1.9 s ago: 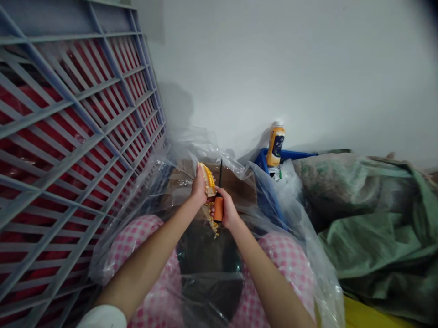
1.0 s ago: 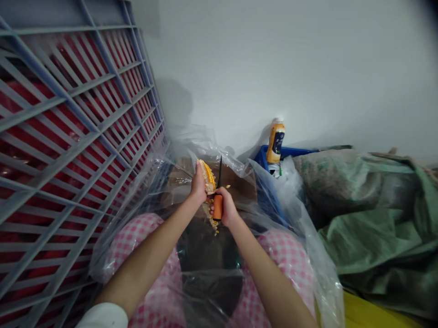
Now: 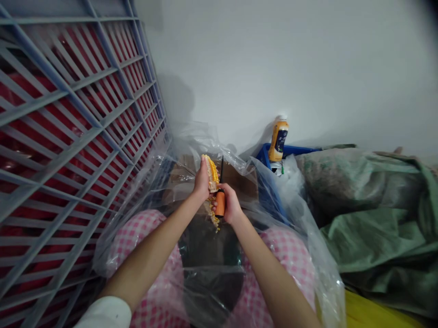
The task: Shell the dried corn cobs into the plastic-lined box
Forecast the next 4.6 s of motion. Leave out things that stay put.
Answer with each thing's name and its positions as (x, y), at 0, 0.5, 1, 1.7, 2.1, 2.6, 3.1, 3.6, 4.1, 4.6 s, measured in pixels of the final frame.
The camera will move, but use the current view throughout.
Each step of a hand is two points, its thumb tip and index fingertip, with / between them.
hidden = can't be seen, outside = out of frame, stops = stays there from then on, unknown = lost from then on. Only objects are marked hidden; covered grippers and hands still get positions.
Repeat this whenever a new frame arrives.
left hand: (201, 158)/(214, 167) (202, 158)/(214, 167) (203, 157)/(215, 169) (206, 158)/(217, 166) (203, 157)/(215, 165) (201, 157)/(214, 166) (207, 158)/(217, 167) (208, 157)/(216, 165) (208, 158)/(217, 166) (210, 159)/(215, 166)

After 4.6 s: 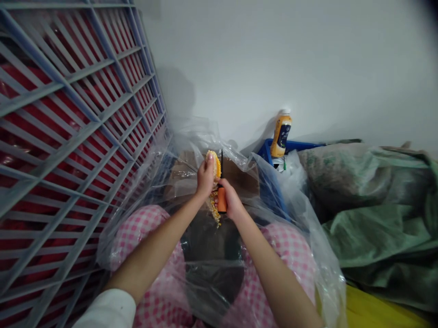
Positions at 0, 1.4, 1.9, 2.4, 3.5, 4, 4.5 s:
partly shelled corn cob: (215, 166) (196, 160) (194, 156) (193, 158) hidden (198, 160) (198, 161)
orange-handled screwdriver: (222, 184) (220, 197) (227, 192) (237, 188) (220, 199) (224, 204) (224, 205)
left hand: (211, 155)/(216, 162) (183, 147)/(197, 152) (183, 144)/(191, 148) (178, 144)/(191, 147) unknown
right hand: (217, 180)/(216, 186) (220, 200)/(218, 199) (230, 200)/(226, 193) (234, 194)/(233, 197) (222, 199)/(224, 215) stops

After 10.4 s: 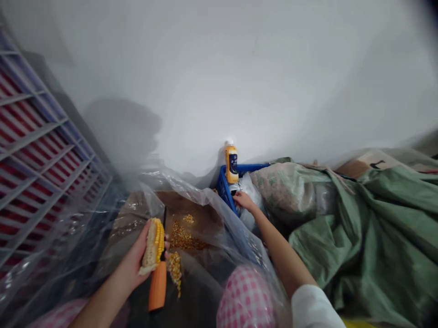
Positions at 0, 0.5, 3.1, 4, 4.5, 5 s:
partly shelled corn cob: (153, 245) (151, 245) (151, 233) (146, 230) (158, 233) (161, 233)
orange-handled screwdriver: (162, 260) (158, 264) (164, 308) (166, 313) (172, 313) (169, 315)
left hand: (164, 221)/(164, 230) (155, 218)/(159, 230) (143, 216)/(153, 223) (134, 218)/(149, 216) (152, 217)/(163, 222) (150, 219)/(164, 224)
right hand: (230, 197)/(231, 198) (233, 198)/(234, 199) outside/(155, 326) outside/(157, 327) outside (164, 317)/outside

